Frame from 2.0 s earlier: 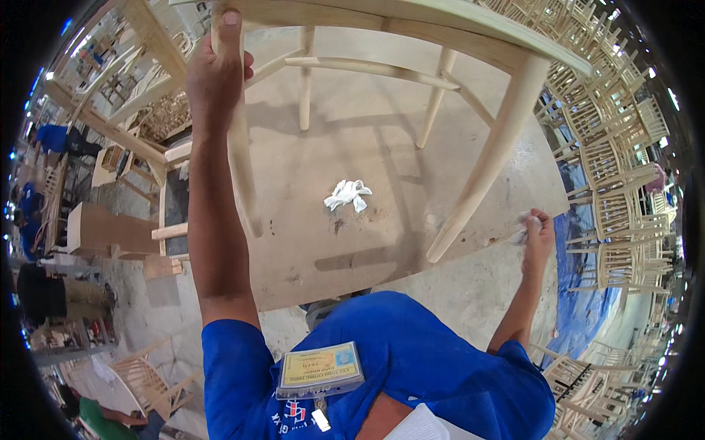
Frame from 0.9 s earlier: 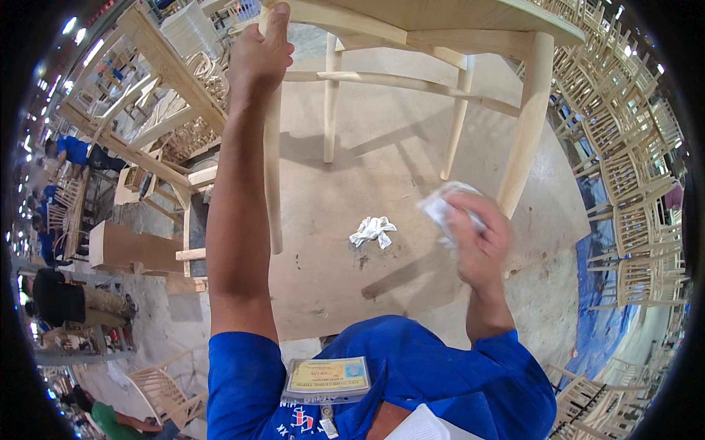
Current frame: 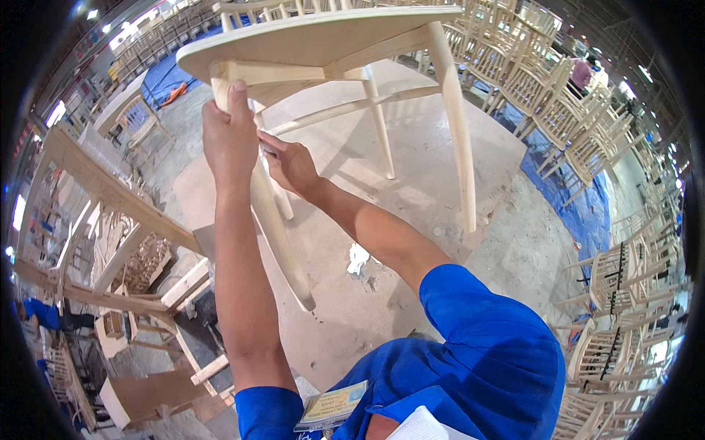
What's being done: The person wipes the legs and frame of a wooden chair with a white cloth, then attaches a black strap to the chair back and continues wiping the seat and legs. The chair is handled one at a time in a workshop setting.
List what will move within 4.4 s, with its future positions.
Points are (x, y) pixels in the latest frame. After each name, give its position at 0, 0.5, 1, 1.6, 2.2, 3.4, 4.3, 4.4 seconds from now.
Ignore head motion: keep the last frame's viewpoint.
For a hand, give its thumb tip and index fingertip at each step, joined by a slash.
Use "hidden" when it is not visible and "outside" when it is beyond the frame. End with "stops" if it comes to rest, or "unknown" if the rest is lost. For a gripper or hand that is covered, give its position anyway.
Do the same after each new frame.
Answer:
light wooden chair: (331, 73) (326, 71) (316, 73) (357, 77) (354, 107) (317, 184) (330, 179) (331, 178)
white wiping cloth: (294, 106) (338, 76) (325, 89) (498, 133) (469, 155) (337, 262) (297, 249) (295, 243)
left hand: (243, 81)/(240, 108) (243, 91)/(237, 119) (239, 96)/(234, 117) (269, 152)/(247, 151) (266, 199)/(264, 216) (257, 225)/(265, 232) (256, 228)/(269, 230) (258, 223)/(268, 226)
right hand: (267, 153)/(259, 134) (327, 90)/(340, 73) (324, 92)/(327, 81) (497, 128)/(503, 118) (465, 138)/(462, 140) (331, 258)/(329, 255) (299, 247)/(296, 244) (301, 248)/(297, 244)

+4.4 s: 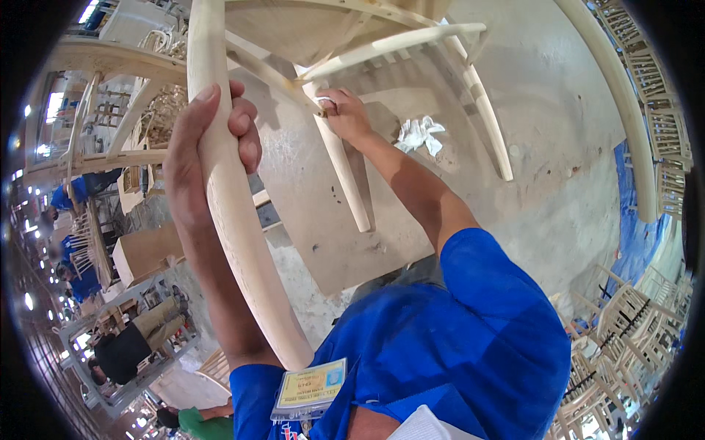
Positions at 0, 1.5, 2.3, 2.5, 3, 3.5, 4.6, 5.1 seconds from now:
light wooden chair: (363, 15) outside (394, 5) (397, 1) (364, 4) (336, 17) (298, 27) (368, 1)
white wiping cloth: (324, 101) (484, 35) (235, 26) (237, 28) (485, 153) (456, 73) outside outside
left hand: (210, 86)/(243, 86) (192, 91)/(232, 86) (200, 86)/(227, 87) (198, 73)/(229, 80) (307, 159)/(300, 165) (362, 194)/(336, 189) (374, 182)/(338, 186) (367, 190)/(338, 190)
right hand: (330, 109)/(327, 103) (478, 39)/(485, 30) (224, 31)/(228, 30) (222, 34)/(230, 27) (481, 137)/(477, 134) (457, 74)/(462, 70) outside outside

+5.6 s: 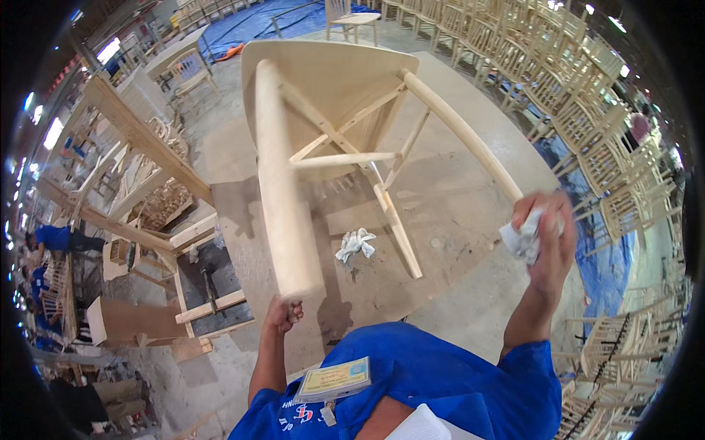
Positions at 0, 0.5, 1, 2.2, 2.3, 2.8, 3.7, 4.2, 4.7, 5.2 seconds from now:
light wooden chair: (334, 135) (392, 119) (441, 120) (445, 119) (444, 118) (444, 118) (424, 125) (426, 121) (420, 98) (355, 118)
white wiping cloth: (524, 235) (544, 164) (434, 128) (431, 136) (434, 128) (423, 133) (470, 173) (570, 147) (569, 107) (469, 196)
left hand: (296, 288)/(297, 290) (343, 257)/(344, 256) (420, 241)/(407, 238) (418, 244)/(405, 242) (420, 243)/(407, 240) (422, 237)/(409, 235) (387, 251)/(387, 266) (405, 265)/(400, 269) (337, 230)/(339, 232) (220, 107)/(250, 112)
right hand: (544, 211)/(523, 210) (557, 141)/(539, 132) (434, 130)/(435, 125) (434, 132)/(433, 134) (435, 125)/(434, 128) (426, 126)/(422, 135) (473, 168)/(473, 163) (577, 149)/(572, 143) (571, 109)/(566, 103) (472, 196)/(468, 195)

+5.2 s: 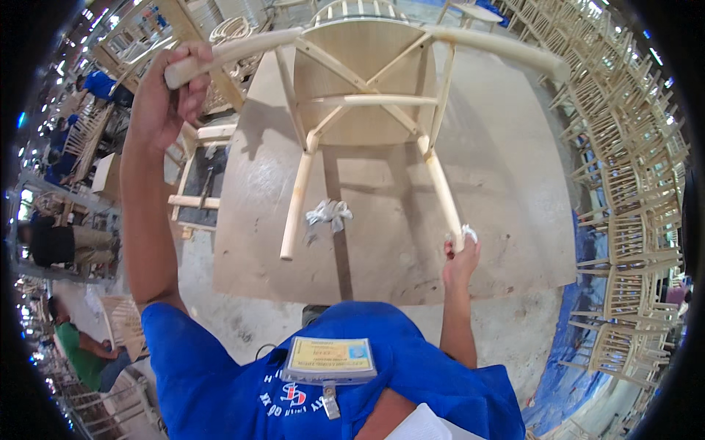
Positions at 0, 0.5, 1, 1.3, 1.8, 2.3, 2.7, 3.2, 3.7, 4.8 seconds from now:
light wooden chair: (366, 88) (347, 95) (285, 94) (278, 86) (271, 85) (303, 81) (343, 81) (342, 81) (333, 76) (327, 73)
white wiping cloth: (467, 234) (445, 274) (345, 164) (322, 83) (313, 89) (303, 152) (267, 176) (312, 91) hidden (462, 107)
left hand: (188, 47)/(217, 54) (173, 49)/(209, 45) (229, 200)/(245, 213) (230, 201)/(245, 213) (217, 200)/(246, 217) (213, 199)/(242, 214) (213, 200)/(240, 215) (211, 196)/(241, 213) (213, 200)/(240, 215) (231, 204)/(253, 214)
right hand: (470, 236)/(467, 233) (452, 274)/(449, 268) (345, 171)/(349, 163) (322, 87)/(327, 83) (312, 98)/(311, 89) (302, 157)/(305, 150) (272, 180)/(269, 175) (317, 88)/(318, 87) (434, 105)/(437, 98) (457, 104)/(464, 104)

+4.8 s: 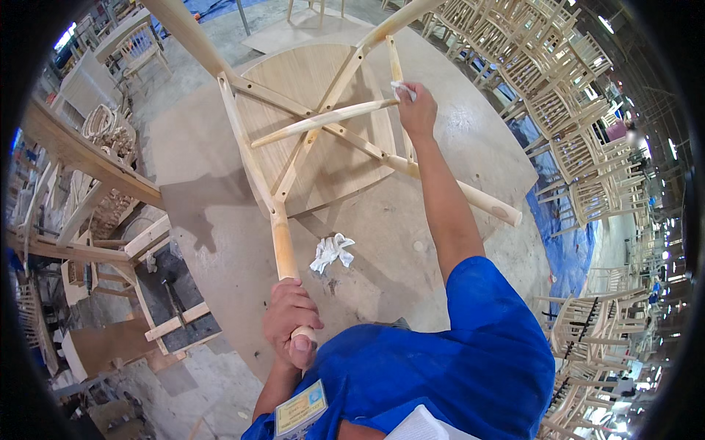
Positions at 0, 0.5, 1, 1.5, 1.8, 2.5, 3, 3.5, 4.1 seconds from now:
light wooden chair: (317, 119) (313, 124) (308, 134) (301, 143) (305, 138) (334, 121) stops
white wiping cloth: (403, 90) (402, 91) (398, 82) (393, 150) (388, 201) (423, 160) (392, 178) (393, 155) (411, 171)
left hand: (307, 337)/(317, 324) (304, 334)/(316, 324) (310, 336)/(318, 324) (305, 338)/(315, 322) (287, 319)/(297, 297) (407, 172)/(400, 174) (380, 184)/(379, 194) (391, 161)/(387, 159) (401, 176)/(395, 183)
right hand: (399, 90)/(403, 86) (400, 89)/(404, 84) (397, 87)/(391, 79) (402, 154)/(406, 149) (399, 206)/(399, 199) (432, 156)/(428, 160) (403, 167)/(401, 173) (403, 160)/(400, 166) (416, 171)/(419, 182)

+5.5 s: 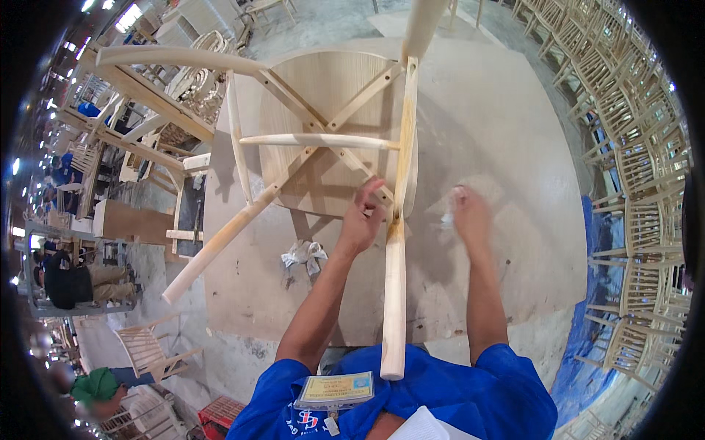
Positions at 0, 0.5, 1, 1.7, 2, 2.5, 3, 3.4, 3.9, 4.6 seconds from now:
light wooden chair: (325, 135) (325, 135) (325, 135) (325, 135) (325, 135) (325, 135) (300, 175) (411, 156) (389, 160) (396, 161)
white wiping cloth: (449, 218) (398, 208) (404, 262) (282, 203) (279, 200) (393, 312) (310, 377) (424, 298) (376, 175) (411, 192)
left hand: (384, 207)/(381, 186) (389, 219)/(389, 192) (383, 276)/(383, 269) (234, 274)/(240, 268) (226, 245)/(236, 235) (262, 309)/(280, 291) (267, 145)/(299, 148) (260, 118)/(292, 122) (216, 121)/(254, 107) (242, 115)/(271, 120)
right hand: (452, 193)/(449, 195) (411, 191)/(399, 193) (422, 222)/(412, 231) (275, 201)/(281, 198) (273, 202)/(284, 202) (396, 307)/(396, 299) (293, 368)/(313, 373) (422, 291)/(427, 284) (368, 176)/(378, 170) (408, 188)/(415, 186)

